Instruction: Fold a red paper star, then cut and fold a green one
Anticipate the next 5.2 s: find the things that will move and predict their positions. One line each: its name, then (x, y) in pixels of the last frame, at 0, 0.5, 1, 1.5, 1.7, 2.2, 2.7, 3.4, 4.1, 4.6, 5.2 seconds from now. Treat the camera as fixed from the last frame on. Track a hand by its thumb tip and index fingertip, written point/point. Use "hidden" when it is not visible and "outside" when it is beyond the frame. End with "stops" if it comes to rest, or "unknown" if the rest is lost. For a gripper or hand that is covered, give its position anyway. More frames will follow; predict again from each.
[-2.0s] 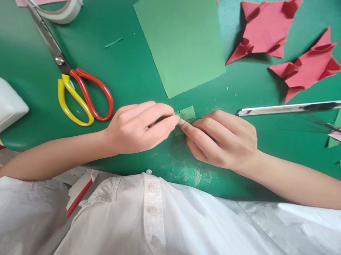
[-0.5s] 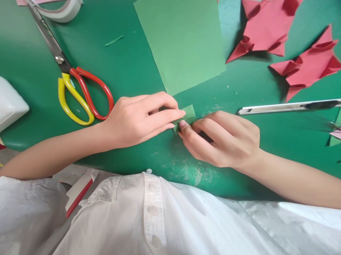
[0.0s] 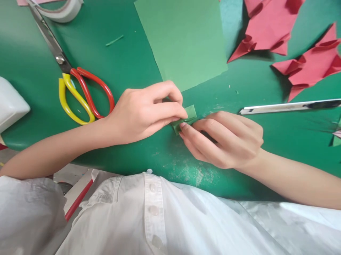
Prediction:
left hand: (178, 111)/(182, 116) (180, 110)/(178, 118) (180, 112)/(181, 117) (179, 112)/(180, 115) (177, 111)/(180, 115) (174, 118)/(169, 124) (169, 124)/(164, 129) (166, 126)/(163, 129) (165, 131)/(165, 128) (166, 133)/(167, 125) (168, 131)/(173, 124)
right hand: (183, 127)/(187, 128) (182, 126)/(195, 133) (183, 126)/(187, 128) (181, 126)/(186, 122) (180, 128)/(187, 124) (181, 124)/(189, 128) (182, 124)/(190, 131) (181, 123)/(194, 133) stops

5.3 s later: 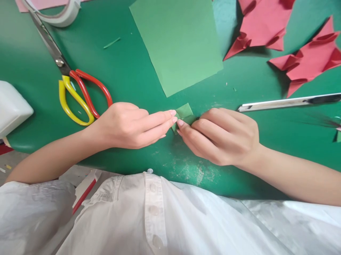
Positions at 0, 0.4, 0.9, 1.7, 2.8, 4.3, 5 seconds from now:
left hand: (166, 130)/(171, 122) (164, 130)/(170, 122) (163, 127)/(176, 119) (166, 125)/(169, 120) (166, 138)/(167, 131) (153, 135)/(167, 128) (152, 134)/(169, 126)
right hand: (180, 124)/(193, 132) (179, 126)/(191, 128) (181, 125)/(199, 136) (179, 125)/(192, 126) (193, 118)/(193, 124) (181, 126)/(184, 124) (181, 120)/(187, 127)

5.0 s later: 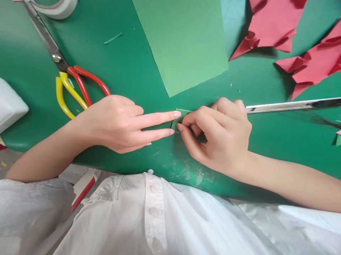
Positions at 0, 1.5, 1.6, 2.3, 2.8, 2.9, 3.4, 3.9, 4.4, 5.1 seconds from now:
small folded green paper: (181, 120) (181, 119) (180, 119) (181, 119) (182, 116) (182, 114) (180, 112) (181, 112) (183, 112) (188, 112)
left hand: (153, 135)/(170, 127) (158, 131)/(171, 125) (157, 130)/(171, 126) (164, 132)/(172, 125) (156, 125)/(161, 123) (156, 125)/(156, 122) (154, 123)/(176, 124) (162, 139)/(181, 122) (170, 145)/(181, 123) (172, 151)/(186, 123)
right hand: (183, 120)/(189, 128) (182, 121)/(183, 119) (182, 121)/(184, 118) (184, 120)/(186, 117) (191, 122)/(186, 108) (191, 122)/(186, 109) (187, 125)/(189, 119) (191, 123)/(188, 121) (193, 120)/(191, 119) (199, 112)/(200, 117)

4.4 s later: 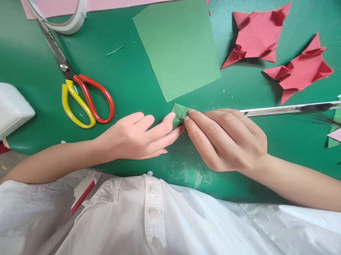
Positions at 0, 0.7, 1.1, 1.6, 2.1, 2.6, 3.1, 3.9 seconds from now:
left hand: (169, 148)/(179, 126) (170, 153)/(183, 126) (171, 152)/(182, 123) (173, 149)/(181, 122) (173, 149)/(183, 121) (175, 148)/(183, 119) stops
right hand: (190, 123)/(188, 122) (195, 116)/(196, 120) (194, 117)/(196, 118) (192, 114)/(193, 114) (191, 112)/(193, 113) (190, 113)/(194, 114) (188, 112)/(197, 110) (191, 111)/(198, 109)

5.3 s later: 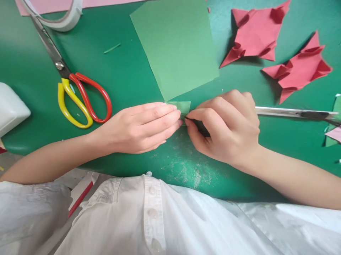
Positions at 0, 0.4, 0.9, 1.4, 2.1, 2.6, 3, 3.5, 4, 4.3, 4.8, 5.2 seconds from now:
small folded green paper: (181, 111) (180, 111) (180, 111) (180, 111) (180, 112) (181, 112) (179, 115) (179, 114) (180, 116) stops
left hand: (166, 136)/(178, 123) (169, 143)/(178, 122) (167, 144)/(178, 124) (172, 146)/(177, 123) (171, 142)/(177, 121) (170, 144)/(184, 119) (169, 145)/(182, 123) (166, 144)/(179, 128) (166, 145)/(179, 126) (165, 146)/(181, 127) (166, 147)/(177, 125) (167, 145)/(177, 125)
right hand: (190, 115)/(192, 120) (190, 114)/(195, 124) (187, 121)/(189, 129) (179, 125)/(185, 139) (185, 121)/(203, 135) (192, 125)/(209, 138) (192, 119)/(189, 114) (190, 117)/(188, 119) (192, 117)/(189, 119) (190, 115)/(191, 119) stops

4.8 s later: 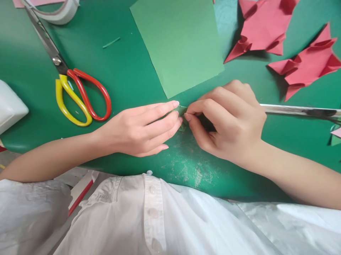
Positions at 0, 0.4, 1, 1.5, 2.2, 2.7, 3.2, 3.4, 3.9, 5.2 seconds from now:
left hand: (167, 145)/(179, 123) (168, 144)/(179, 123) (170, 143)/(179, 121) (170, 143)/(177, 119) (168, 139)/(180, 122) (170, 138)/(180, 122) (170, 132)/(186, 127) (168, 130)/(178, 123) (166, 126)/(178, 125) (168, 124)/(175, 119)
right hand: (191, 111)/(192, 116) (190, 111)/(193, 116) (188, 109)/(193, 113) (189, 109)/(190, 113) (185, 110)/(193, 108) (193, 109)/(190, 106) (181, 123)/(191, 119) (181, 123)/(191, 118) (188, 116)/(190, 119) (189, 114)/(193, 122)

